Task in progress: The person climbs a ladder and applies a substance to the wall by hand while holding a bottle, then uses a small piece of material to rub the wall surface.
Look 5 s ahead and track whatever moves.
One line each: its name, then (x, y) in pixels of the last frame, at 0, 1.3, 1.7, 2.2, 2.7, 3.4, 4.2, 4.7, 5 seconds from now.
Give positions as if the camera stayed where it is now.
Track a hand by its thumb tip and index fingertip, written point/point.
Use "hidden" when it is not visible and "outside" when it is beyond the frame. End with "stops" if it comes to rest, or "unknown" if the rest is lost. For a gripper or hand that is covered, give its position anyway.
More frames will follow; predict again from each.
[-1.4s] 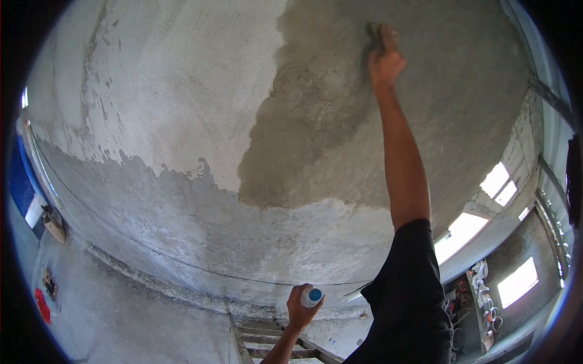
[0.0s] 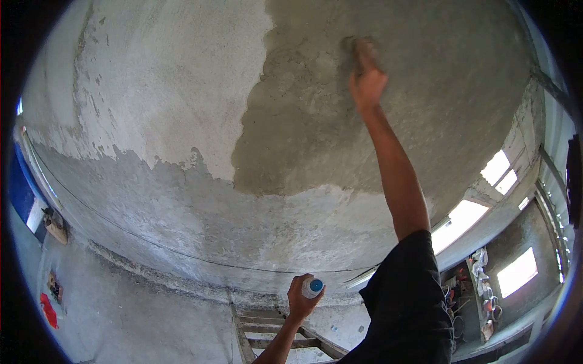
small cement-stained rubbing pad: (355, 45) (373, 37) (373, 37) (373, 38) (373, 38) (397, 35) (338, 49) (345, 60) (385, 39)
right hand: (361, 68)/(361, 43) (366, 54)/(368, 31) (366, 59)/(371, 37) (372, 55)/(373, 36) (373, 57)/(372, 34) (387, 45)/(394, 32) (342, 63)/(336, 45) (351, 77)/(342, 58) (376, 60)/(376, 40)

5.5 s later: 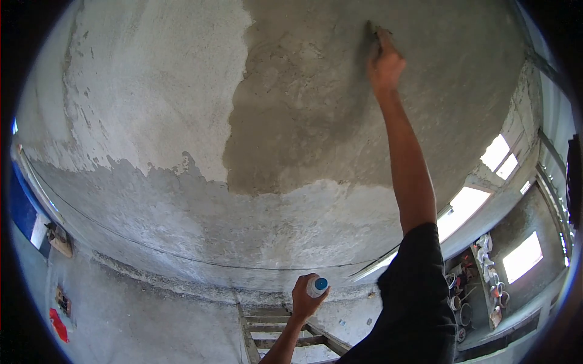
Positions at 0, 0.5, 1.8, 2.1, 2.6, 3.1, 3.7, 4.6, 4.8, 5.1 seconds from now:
clear plastic bottle with blue cap: (316, 287) (316, 287) (318, 287) (317, 286) (316, 286) (314, 293) (325, 318) (287, 329) (287, 327) (295, 326)
small cement-stained rubbing pad: (376, 32) (378, 34) (357, 64) (361, 53) (343, 77) (370, 320) (326, 326) (331, 326) (332, 326) (325, 328)
left hand: (329, 287)/(317, 277) (330, 288)/(318, 277) (331, 288)/(319, 278) (330, 288)/(318, 277) (329, 286)/(317, 276) (328, 292)/(313, 282) (341, 316)/(326, 299) (312, 333)/(324, 319) (310, 335)/(327, 317) (321, 326)/(336, 317)
right hand: (374, 49)/(375, 32) (377, 54)/(377, 35) (360, 74)/(356, 55) (364, 66)/(360, 52) (348, 99)/(340, 80) (370, 315)/(364, 311) (326, 323)/(320, 316) (336, 320)/(330, 315) (338, 320)/(332, 315) (328, 322)/(322, 316)

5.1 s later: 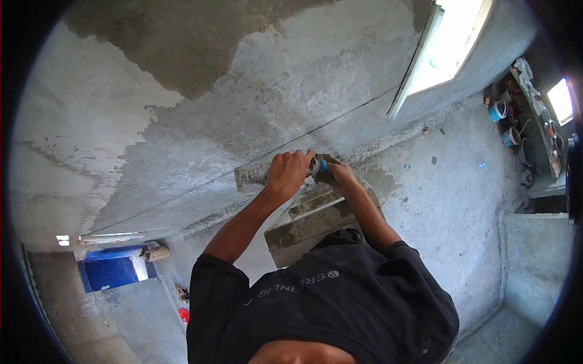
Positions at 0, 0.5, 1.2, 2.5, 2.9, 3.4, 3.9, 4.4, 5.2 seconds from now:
clear plastic bottle with blue cap: (268, 175) (264, 171) (249, 236) (263, 246) stops
small cement-stained rubbing pad: (326, 170) (323, 173) (322, 176) (268, 177) (279, 179) (287, 183) (286, 184) (284, 185) (282, 178)
left hand: (300, 167)/(311, 152) (301, 167)/(305, 151) (264, 240)/(244, 224) (259, 176)/(259, 177) (268, 177)/(273, 175) (273, 183)/(270, 176) (274, 180)/(276, 177) (274, 177)/(275, 178) (276, 183)/(274, 181)
right hand: (324, 162)/(319, 158) (323, 159)/(320, 160) (324, 162)/(318, 164) (277, 194)/(270, 191) (275, 185)/(274, 176) (283, 171)/(287, 164) (286, 179)/(287, 179) (282, 178)/(283, 178) (290, 167)/(286, 169)

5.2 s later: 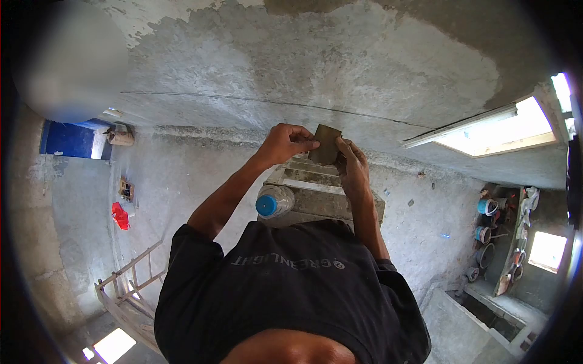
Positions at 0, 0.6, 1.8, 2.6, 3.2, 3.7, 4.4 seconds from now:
clear plastic bottle with blue cap: (274, 201) (274, 201) (274, 201) (274, 201) (281, 193) (274, 149) (275, 137)
small cement-stained rubbing pad: (325, 145) (333, 143) (319, 150) (319, 162) (308, 158) (325, 152) (318, 154)
left hand: (316, 146)/(312, 141) (316, 144)/(316, 142) (316, 148)/(313, 141) (308, 157)/(310, 142) (290, 213)/(287, 175) (278, 166)/(281, 139) (281, 149)/(287, 131)
right hand: (342, 141)/(334, 140) (350, 141)/(344, 139) (330, 148)/(324, 143) (319, 159)/(321, 150) (307, 156)/(306, 146) (322, 147)/(321, 140) (315, 149)/(318, 141)

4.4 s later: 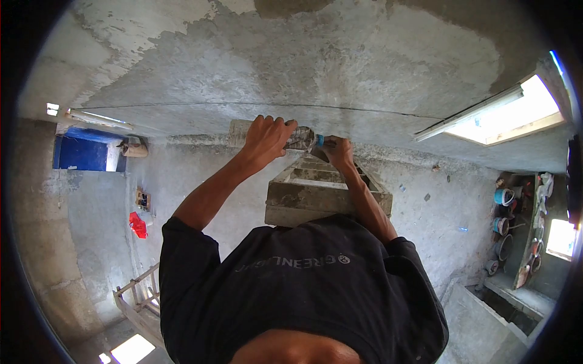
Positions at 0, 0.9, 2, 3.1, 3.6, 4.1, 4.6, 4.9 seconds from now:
clear plastic bottle with blue cap: (275, 136) (267, 119) (277, 129) (300, 87) (284, 94) (286, 93) (279, 81) (280, 84)
small cement-stained rubbing pad: (323, 151) hidden (371, 106) outside hidden hidden hidden outside
left hand: (283, 148)/(286, 129) (281, 134)/(271, 112) (290, 135)/(271, 121) (313, 93)/(295, 80) (297, 98)/(279, 85) (299, 97)/(282, 83) (295, 83)/(276, 71) (297, 87)/(278, 72)
right hand: (320, 146)/(322, 138) (414, 228)/(417, 227) (369, 101)/(365, 99) outside unknown

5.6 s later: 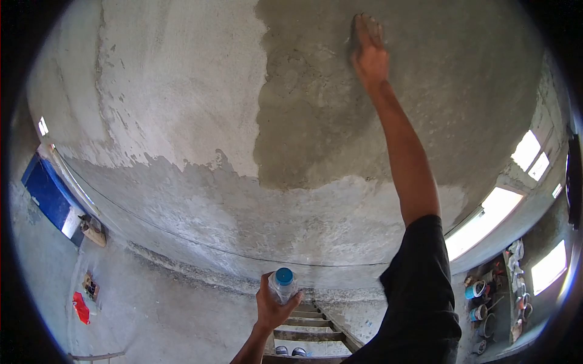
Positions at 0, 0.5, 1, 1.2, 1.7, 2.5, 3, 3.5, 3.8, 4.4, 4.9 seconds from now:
clear plastic bottle with blue cap: (282, 285) (283, 286) (287, 287) (286, 288) (285, 289) (289, 293) (287, 293) (293, 295) (288, 274) (258, 289) (282, 261)
small cement-stained rubbing pad: (365, 29) (361, 33) (330, 58) (358, 28) (376, 30) (370, 28) (402, 27) (402, 41) (333, 179) (309, 290) (373, 127)
left hand: (300, 294)/(279, 277) (300, 295)/(279, 277) (302, 297)/(282, 278) (301, 298)/(281, 279) (301, 298)/(281, 279) (304, 303)/(283, 282) (302, 303)/(283, 284) (308, 305)/(290, 286) (300, 286)/(280, 264) (286, 287)/(289, 275) (294, 275)/(280, 242)
right hand: (353, 49)/(353, 20) (353, 51)/(354, 23) (337, 71)/(330, 43) (351, 60)/(341, 29) (360, 52)/(357, 23) (366, 53)/(362, 25) (384, 52)/(387, 24) (380, 67)/(382, 38) (324, 184)/(317, 172) (312, 284)/(304, 280) (364, 131)/(363, 122)

